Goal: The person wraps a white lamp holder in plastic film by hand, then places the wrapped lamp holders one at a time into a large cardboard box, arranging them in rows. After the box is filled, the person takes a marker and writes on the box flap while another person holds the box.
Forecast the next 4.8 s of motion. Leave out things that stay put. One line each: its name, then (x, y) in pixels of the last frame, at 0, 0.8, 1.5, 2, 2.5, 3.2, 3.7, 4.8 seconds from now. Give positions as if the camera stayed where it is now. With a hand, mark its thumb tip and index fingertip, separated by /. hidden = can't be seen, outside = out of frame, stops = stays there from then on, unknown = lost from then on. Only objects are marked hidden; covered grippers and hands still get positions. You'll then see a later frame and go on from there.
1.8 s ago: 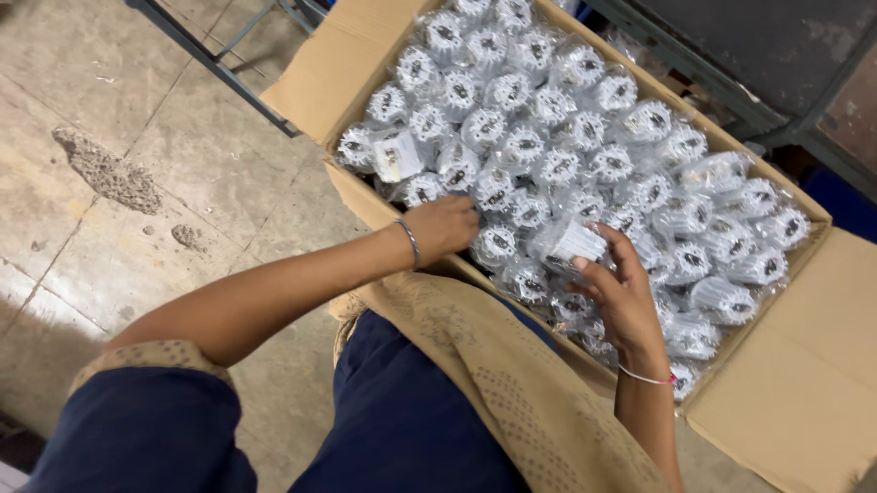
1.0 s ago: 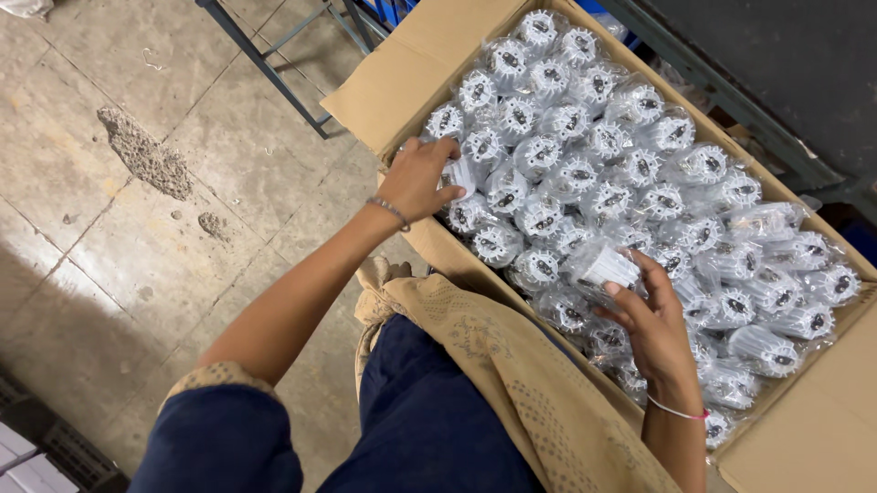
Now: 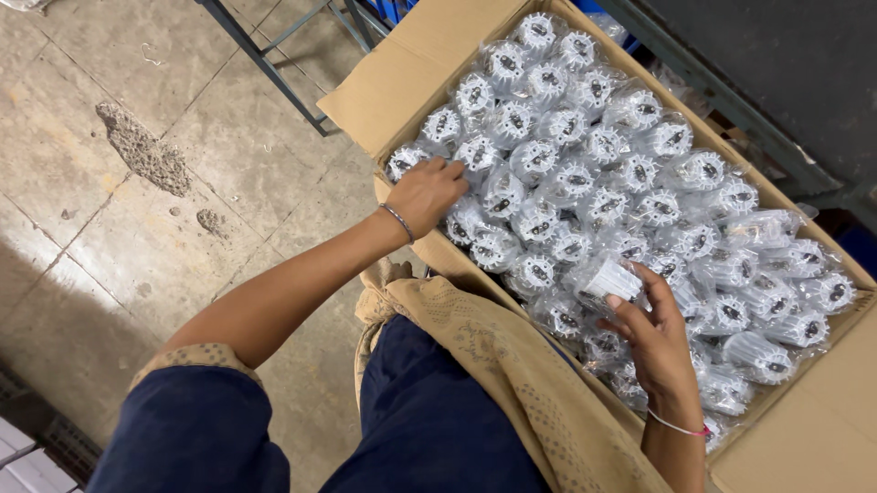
plastic-wrapped white lamp holder: (608, 281) (608, 287) (609, 286) (614, 278) (604, 275) (579, 210) (512, 154) (496, 139)
left hand: (444, 199)/(455, 194) (455, 249)/(458, 210) (462, 244)/(447, 210) (462, 251)/(457, 215) (469, 182)/(491, 137) (459, 185)/(475, 172) (464, 192)/(477, 167) (460, 190)/(469, 158)
right hand: (614, 301)/(627, 265) (613, 309)/(628, 275) (614, 309)/(630, 272) (618, 298)/(634, 263) (610, 297)/(623, 260) (581, 235)/(601, 194) (515, 171)/(515, 135) (490, 160)/(487, 153)

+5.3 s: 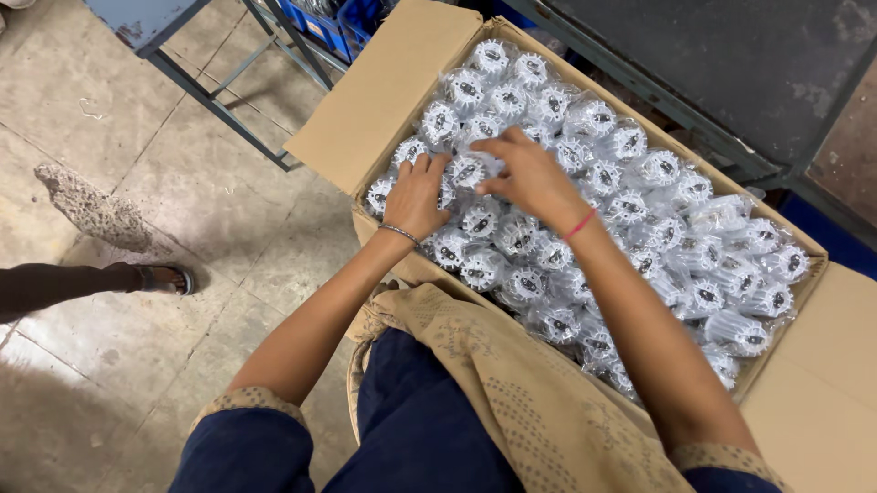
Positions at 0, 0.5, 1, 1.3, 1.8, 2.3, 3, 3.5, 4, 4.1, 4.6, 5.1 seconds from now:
left hand: (444, 215)/(446, 158) (439, 211)/(447, 156) (476, 193)/(476, 139) (465, 189)/(482, 153) (462, 189)/(485, 162) (468, 188)/(484, 168) (496, 152)/(501, 110) (486, 149)/(490, 107) (506, 154)/(500, 105) (507, 190)/(500, 133) (527, 202)/(532, 145) (596, 283)/(642, 272)
right hand: (481, 191)/(475, 148) (466, 182)/(460, 154) (493, 241)/(470, 215) (479, 226)/(468, 207) (470, 227)/(469, 222) (561, 209)/(544, 184) (494, 182)/(511, 143) (644, 192)/(690, 164) (676, 214)/(710, 190) (727, 218)/(729, 192) (688, 305)/(701, 283) (653, 312)/(671, 269)

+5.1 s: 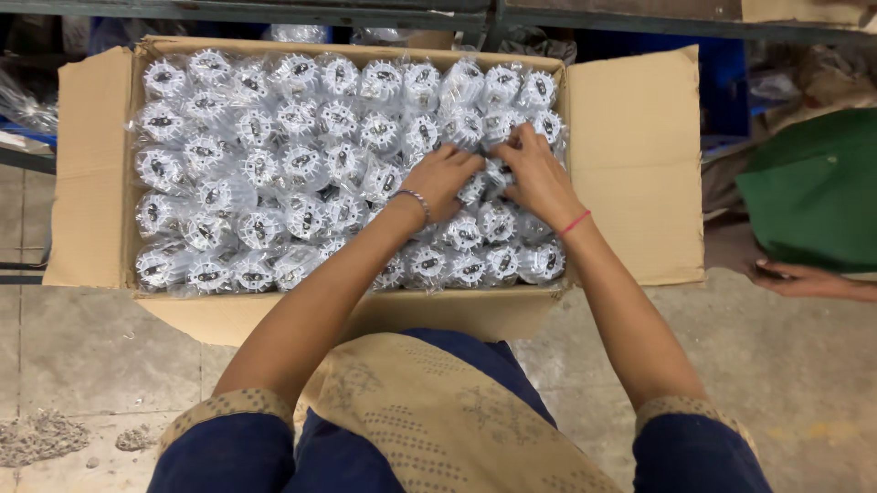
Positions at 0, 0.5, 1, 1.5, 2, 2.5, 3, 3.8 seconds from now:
left hand: (453, 201)/(479, 167) (461, 197)/(464, 153) (480, 138)/(460, 90) (477, 140)/(467, 98) (484, 130)/(471, 85) (240, 276)/(202, 259) outside (78, 466)/(71, 466)
right hand: (509, 194)/(493, 149) (513, 190)/(486, 162) (499, 142)/(503, 104) (497, 141)/(495, 104) (480, 107)/(489, 63) (465, 170)/(468, 128) (486, 122)/(512, 84) (201, 91)/(208, 73)

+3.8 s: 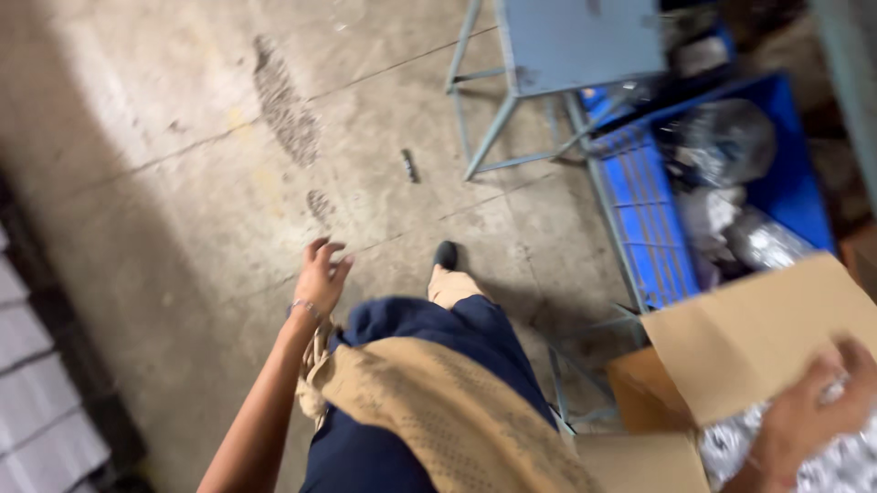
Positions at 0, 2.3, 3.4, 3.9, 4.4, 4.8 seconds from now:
black marker: (410, 166) (409, 232) (556, 287) (602, 391) stops
right hand: (807, 358)/(823, 352) (413, 251)/(417, 250) (609, 326)/(595, 328) (656, 417)/(642, 413) (658, 425)/(644, 420) (653, 423)/(636, 418)

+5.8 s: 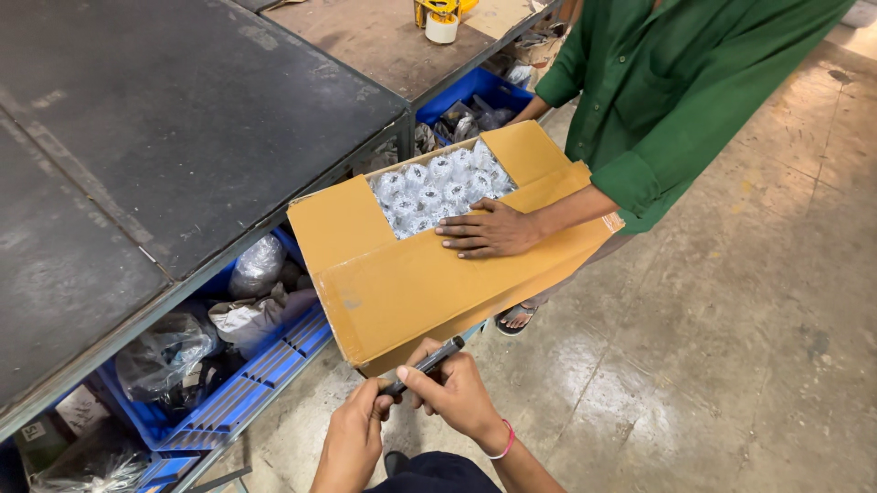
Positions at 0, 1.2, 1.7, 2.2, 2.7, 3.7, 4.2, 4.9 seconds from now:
black marker: (423, 366) (528, 282) (572, 296) (528, 277) (563, 310) (610, 301) stops
left hand: (385, 398)/(388, 393) (331, 430)/(346, 431) (324, 423)/(340, 424) (303, 404)/(314, 415) (361, 396)/(364, 406) (388, 412)/(371, 437) (386, 412)/(372, 437) (386, 410)/(377, 433)
right hand: (404, 372)/(412, 380) (509, 280)/(506, 265) (555, 292)/(551, 272) (513, 267)/(515, 243) (553, 306)/(555, 286) (593, 291)/(596, 289) stops

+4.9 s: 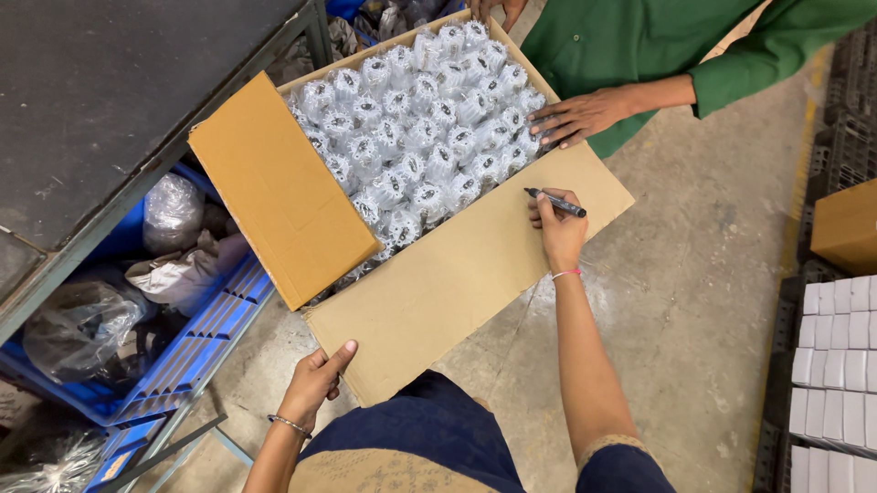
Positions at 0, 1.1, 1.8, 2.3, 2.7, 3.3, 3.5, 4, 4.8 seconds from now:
black marker: (556, 203) (561, 200) (560, 200) (558, 201) (562, 201) (575, 207) (521, 234) (387, 302) (470, 246)
black marker cap: (336, 379) (332, 380) hidden hidden hidden hidden (276, 362) (302, 334) (322, 323)
left hand: (353, 344)/(349, 366) (349, 346)/(342, 367) (349, 345)/(342, 369) (349, 344)/(342, 369) (349, 345)/(340, 369) (340, 351)/(331, 365) (301, 349)/(298, 348) (291, 341)/(301, 322) (314, 333)/(318, 313)
right hand: (541, 195)/(543, 194) (546, 189)/(546, 193) (546, 190)/(548, 191) (544, 193)/(546, 194) (549, 190)/(551, 190) (558, 196)/(560, 195) (500, 225)/(503, 221) (374, 298)/(366, 289) (461, 241)/(457, 240)

